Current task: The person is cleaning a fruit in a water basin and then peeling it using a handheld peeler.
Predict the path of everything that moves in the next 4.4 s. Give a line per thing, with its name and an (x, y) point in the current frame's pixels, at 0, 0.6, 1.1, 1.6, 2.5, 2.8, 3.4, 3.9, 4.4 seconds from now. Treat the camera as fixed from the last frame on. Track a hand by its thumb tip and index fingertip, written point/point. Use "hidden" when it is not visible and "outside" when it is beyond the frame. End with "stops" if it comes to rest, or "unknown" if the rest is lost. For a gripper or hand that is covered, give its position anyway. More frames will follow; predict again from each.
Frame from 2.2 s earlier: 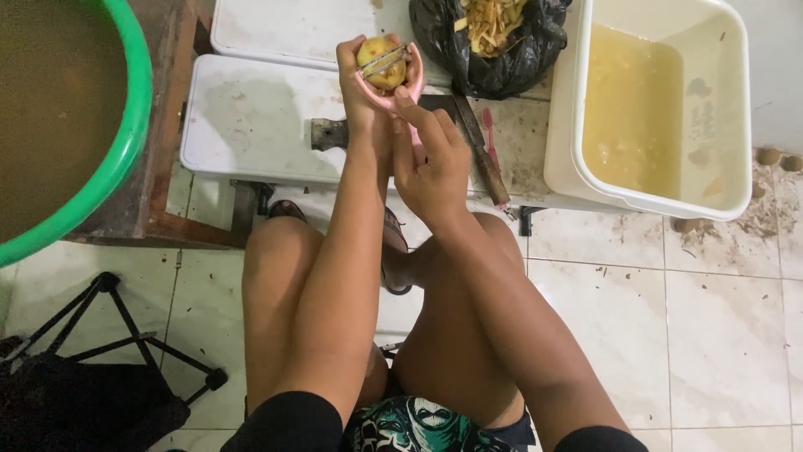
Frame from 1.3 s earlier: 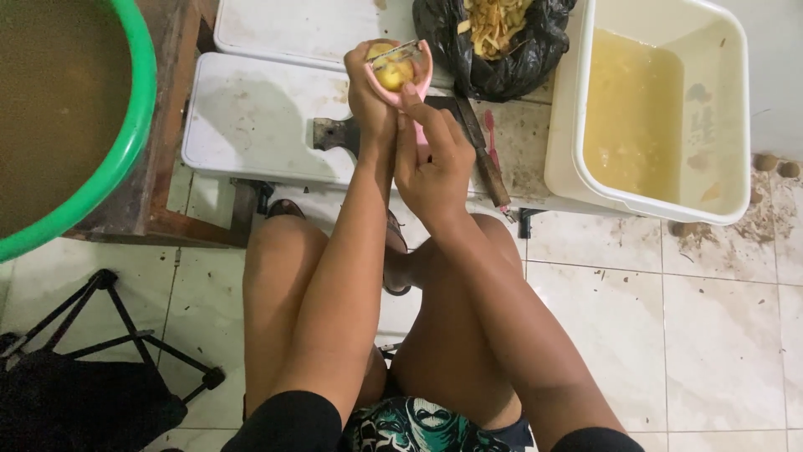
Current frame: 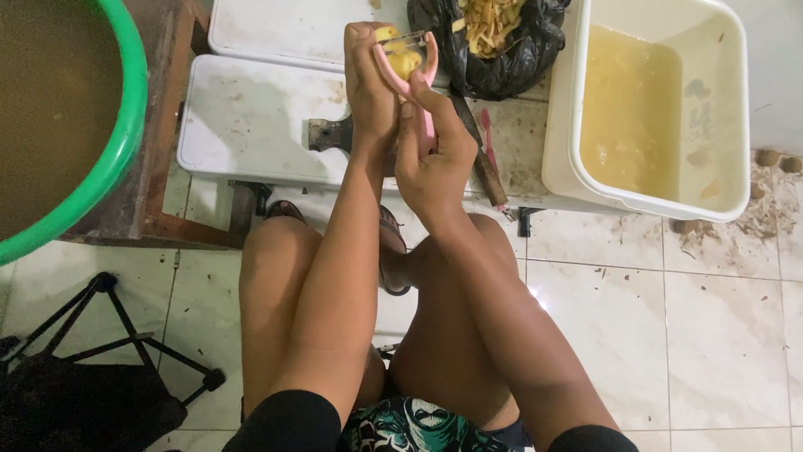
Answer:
yellow potato: (397, 53) (408, 61) (396, 76) (375, 56) (379, 49) (381, 49) (380, 43) (384, 48) (395, 53)
pink peeler: (415, 88) (419, 89) (436, 85) (405, 101) (403, 92) (410, 93) (416, 91) (411, 85) (417, 85)
left hand: (367, 43)/(392, 37) (373, 33)/(382, 61) (368, 48)/(389, 68) (350, 37)/(395, 52) (353, 22)/(401, 40) (355, 21)/(397, 47) (345, 29)/(382, 35) (350, 27)/(398, 53) (361, 39)/(362, 20)
right hand: (411, 107)/(411, 85) (416, 103)/(412, 87) (444, 96)/(431, 89) (413, 124)/(406, 99) (410, 115)/(404, 91) (412, 116)/(407, 93) (415, 114)/(410, 94) (411, 105)/(405, 89) (417, 104)/(413, 84)

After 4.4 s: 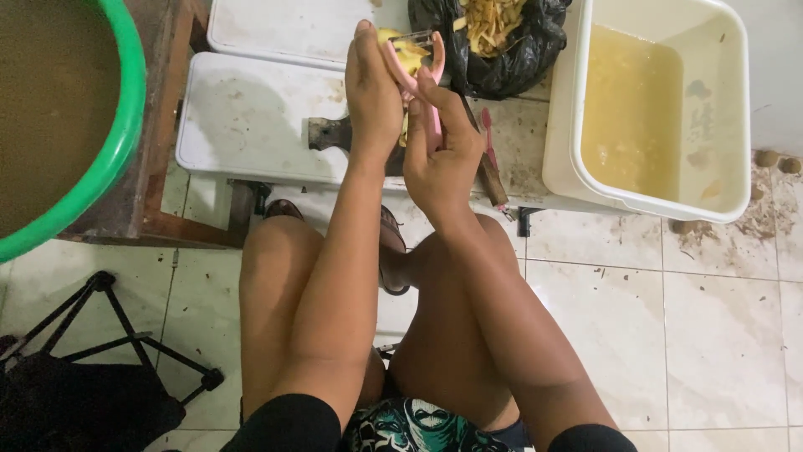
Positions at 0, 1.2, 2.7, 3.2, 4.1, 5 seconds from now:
yellow potato: (399, 53) (398, 48) (406, 70) (386, 63) (378, 58) (416, 56)
pink peeler: (422, 85) (418, 80) (424, 64) (444, 67) (403, 97) (424, 77)
left hand: (365, 39)/(366, 20) (336, 36)/(420, 29) (387, 40)/(395, 74) (353, 26)/(407, 49) (364, 39)/(390, 53) (383, 36)/(400, 49)
right hand: (421, 104)/(417, 84) (415, 106)/(415, 85) (435, 83)/(422, 70) (455, 91)/(444, 77) (408, 118)/(401, 96) (428, 98)/(424, 76)

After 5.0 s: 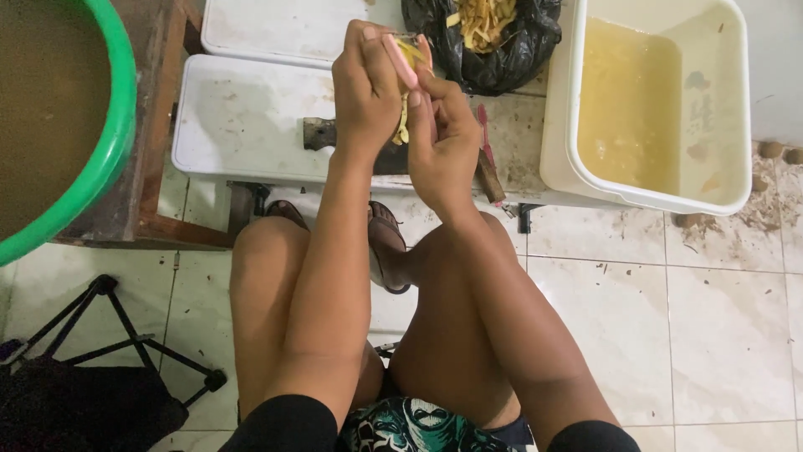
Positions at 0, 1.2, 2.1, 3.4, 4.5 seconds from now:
yellow potato: (405, 55) (374, 56) (374, 55) (393, 62) (384, 64)
pink peeler: (413, 75) (402, 95) (401, 85) (434, 68) (409, 81)
left hand: (370, 35)/(389, 48) (347, 32)/(387, 53) (325, 30)/(382, 47) (358, 36)/(391, 44) (357, 36)/(374, 50)
right hand: (418, 97)/(414, 75) (406, 116)/(398, 94) (402, 106)/(396, 83) (443, 89)/(434, 90) (410, 104)/(404, 81)

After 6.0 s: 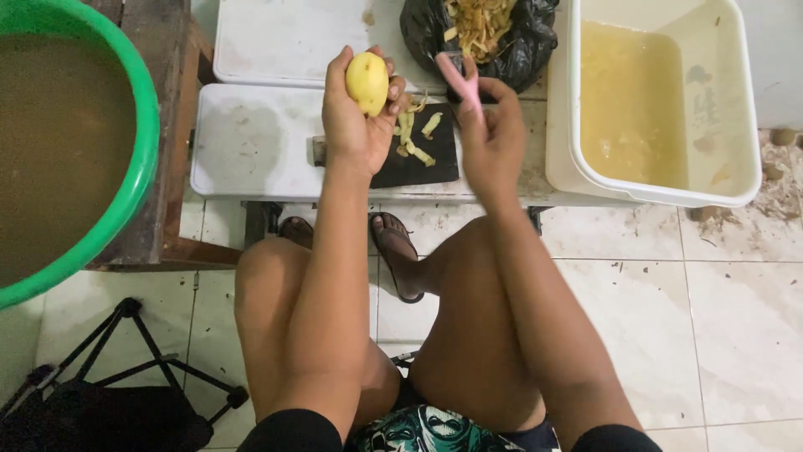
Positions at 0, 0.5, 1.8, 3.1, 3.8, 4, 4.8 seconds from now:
yellow potato: (366, 83) (373, 76) (379, 75) (366, 95) (502, 99) (619, 97) (604, 121)
pink peeler: (462, 85) (397, 108) (402, 106) (499, 128) stops
left hand: (350, 50)/(378, 56) (349, 62)/(374, 56) (351, 62)/(367, 56) (375, 63)/(372, 75) (459, 94)/(439, 73) (447, 72)/(426, 55) (429, 73)/(423, 64)
right hand: (465, 104)/(470, 89) (401, 135)/(401, 115) (402, 130)/(405, 109) (502, 137)/(512, 124) (492, 103)/(493, 76) (600, 97)/(605, 83) (599, 130)/(603, 108)

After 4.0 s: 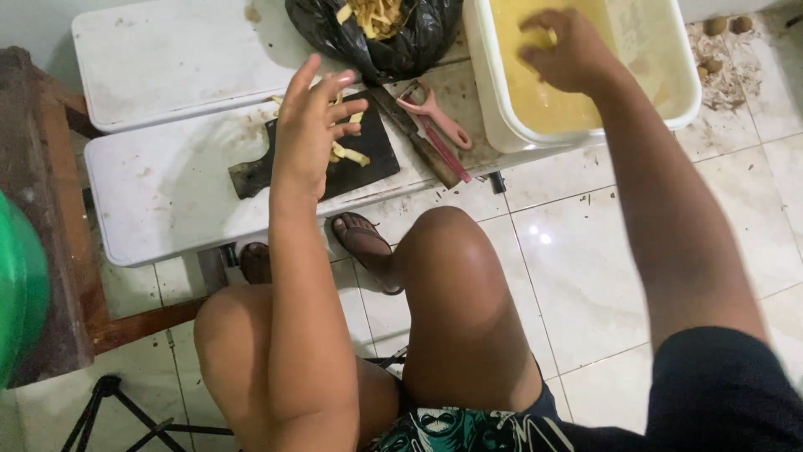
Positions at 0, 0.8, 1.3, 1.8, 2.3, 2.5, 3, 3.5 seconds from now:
yellow potato: (540, 44) (534, 67) (552, 51) (576, 31) (320, 129) (280, 135) (232, 127) (251, 123)
bunch of potato peels: (344, 136) (344, 136) (344, 136) (344, 136) (344, 136) (344, 136) (289, 128) (326, 147)
left hand: (339, 77)/(317, 55) (322, 80)/(317, 67) (317, 85)/(307, 72) (313, 87)/(301, 74) (334, 163)/(303, 100) (288, 156)/(287, 134) (256, 147)/(232, 123) (274, 144)/(252, 117)
right hand: (521, 49)/(522, 32) (531, 80)/(530, 54) (537, 54)/(538, 38) (554, 30)/(575, 12) (306, 131)/(313, 116) (269, 133)/(271, 127) (308, 133)/(278, 115) (347, 122)/(323, 127)

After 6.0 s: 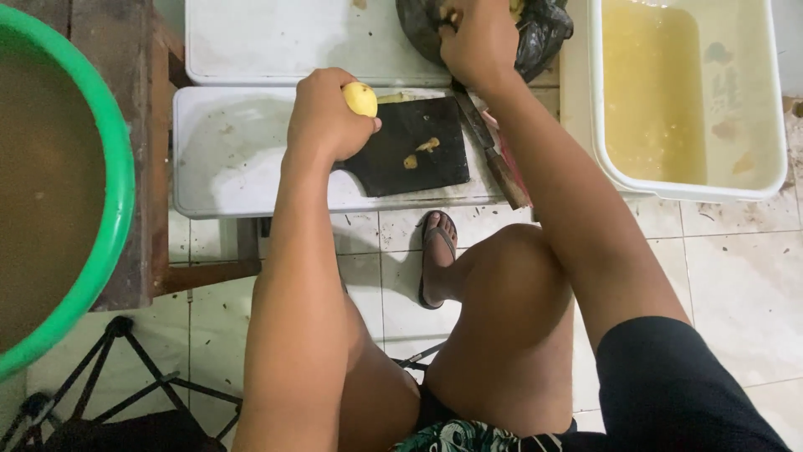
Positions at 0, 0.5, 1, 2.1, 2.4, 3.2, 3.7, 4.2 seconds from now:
yellow potato: (359, 99) (356, 94) (344, 103) stops
black plastic bag of peels: (489, 34) (487, 42) (483, 58) stops
long potato peel strip: (393, 98) (393, 98) (393, 98) (393, 98) (393, 98) (393, 98) (374, 96) hidden
left hand: (379, 124)/(360, 94) (376, 119)/(355, 91) (364, 126)/(340, 105) (360, 126)/(337, 107) (362, 124)/(338, 101) (363, 124)/(342, 108) (364, 123)/(344, 100) (362, 121)/(337, 96)

